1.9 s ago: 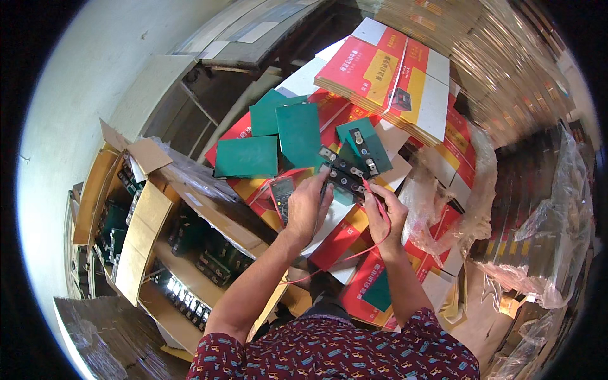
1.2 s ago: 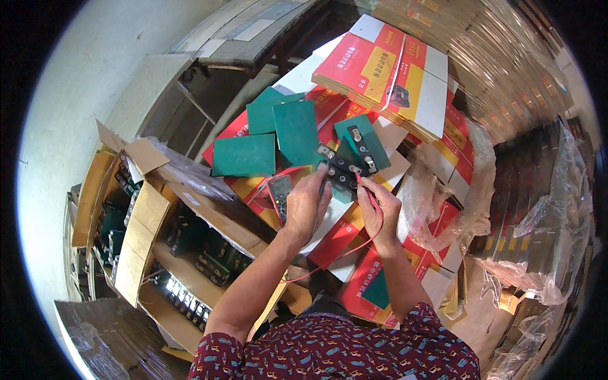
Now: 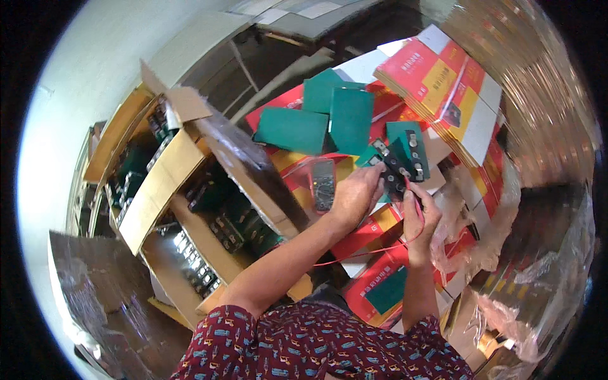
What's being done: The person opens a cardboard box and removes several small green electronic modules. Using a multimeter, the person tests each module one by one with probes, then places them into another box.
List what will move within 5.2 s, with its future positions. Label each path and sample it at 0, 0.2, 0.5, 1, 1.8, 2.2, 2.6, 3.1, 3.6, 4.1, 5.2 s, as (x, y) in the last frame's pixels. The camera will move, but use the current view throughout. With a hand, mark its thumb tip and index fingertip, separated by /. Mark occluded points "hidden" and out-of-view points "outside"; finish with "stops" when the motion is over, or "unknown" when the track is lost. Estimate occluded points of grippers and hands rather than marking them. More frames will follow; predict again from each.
red multimeter probe: (413, 194) (425, 208) (373, 233) (213, 286) (243, 306) (243, 305) (242, 306) (243, 304) (237, 306) (240, 306) (236, 301)
black multimeter probe: (374, 187) (372, 198) (278, 269) (200, 305) (225, 324) (225, 323) (224, 323) (223, 324) (220, 323) (220, 322) (220, 315)
left hand: (382, 183)/(381, 164) (377, 193)/(379, 172) (286, 267)/(284, 247) (201, 296)/(195, 290) (226, 319)/(220, 314) (226, 318)/(221, 311) (226, 318)/(221, 312) (224, 320)/(221, 313) (221, 319)/(219, 312) (221, 318)/(219, 312) (221, 311)/(216, 305)
right hand: (409, 194)/(410, 187) (420, 198)/(422, 188) (372, 236)/(371, 221) (212, 289)/(204, 280) (242, 309)/(236, 302) (241, 308)/(236, 301) (241, 308)/(234, 301) (241, 310)/(235, 302) (236, 310)/(234, 304) (237, 310)/(235, 305) (234, 304)/(228, 296)

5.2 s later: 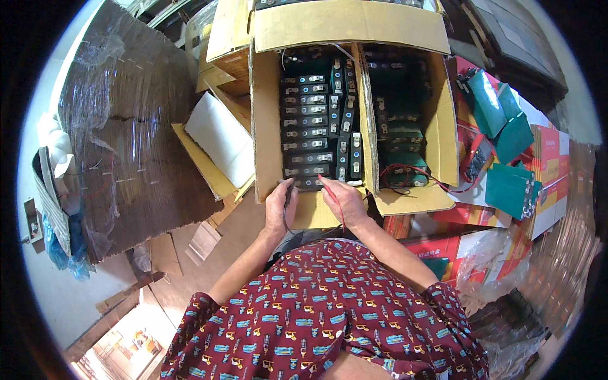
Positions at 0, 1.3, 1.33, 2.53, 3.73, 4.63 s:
red multimeter probe: (329, 190) (315, 188) (315, 187) (328, 187) (329, 177) (312, 175)
black multimeter probe: (289, 194) (275, 191) (276, 190) (284, 188) (289, 177) (273, 180)
left hand: (295, 190)/(292, 180) (283, 186)/(282, 178) (283, 186)/(281, 178) (291, 182)/(289, 172) (293, 177)/(292, 166) (281, 175)/(280, 165)
right hand: (324, 192)/(322, 180) (308, 188)/(309, 181) (307, 189)/(308, 180) (322, 187)/(320, 174) (320, 181)/(320, 170) (306, 177)/(306, 168)

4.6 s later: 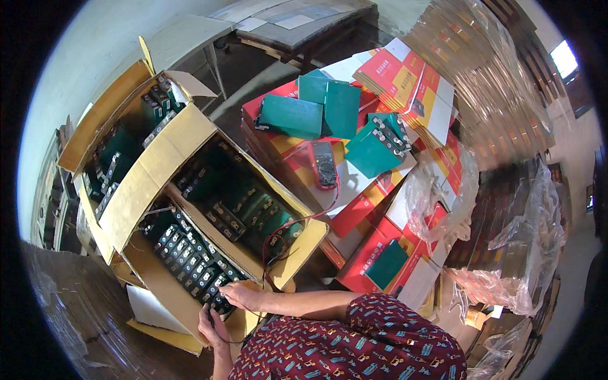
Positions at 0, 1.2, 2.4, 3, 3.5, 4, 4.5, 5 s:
red multimeter probe: (230, 294) (226, 280) (219, 285) (218, 284) (224, 283) (220, 275) (220, 275) (217, 279)
black multimeter probe: (211, 318) (209, 304) (202, 309) (200, 310) (206, 304) (203, 299) (203, 298) (200, 302)
left hand: (212, 311)/(206, 305) (209, 299)/(202, 294) (203, 303)/(199, 298) (202, 303)/(197, 298) (208, 300)/(201, 294) (203, 293)/(196, 288) stops
right hand: (227, 299)/(222, 293) (224, 284)/(215, 276) (216, 290)/(215, 286) (216, 289)/(216, 287) (219, 284)/(214, 280) (217, 279)/(209, 272) (217, 279)/(207, 270) (211, 279)/(212, 279)

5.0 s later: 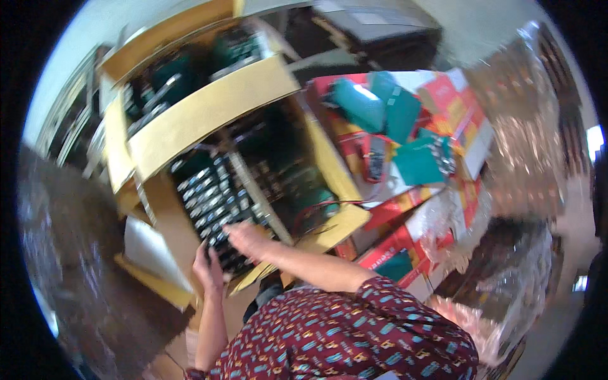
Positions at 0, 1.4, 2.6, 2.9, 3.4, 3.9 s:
red multimeter probe: (236, 237) (238, 234) (230, 228) (228, 227) (225, 229) (234, 228)
black multimeter probe: (208, 256) (209, 251) (204, 243) (201, 244) (199, 243) (205, 238)
left hand: (211, 249)/(206, 240) (211, 245)/(206, 238) (207, 238)/(202, 229) (204, 237)/(200, 229) (202, 236)/(198, 229) (208, 235)/(202, 226)
right hand: (230, 235)/(230, 235) (232, 235)/(226, 225) (227, 227)/(224, 223) (225, 229)/(224, 227) (217, 221)/(223, 229) (226, 225)/(223, 220)

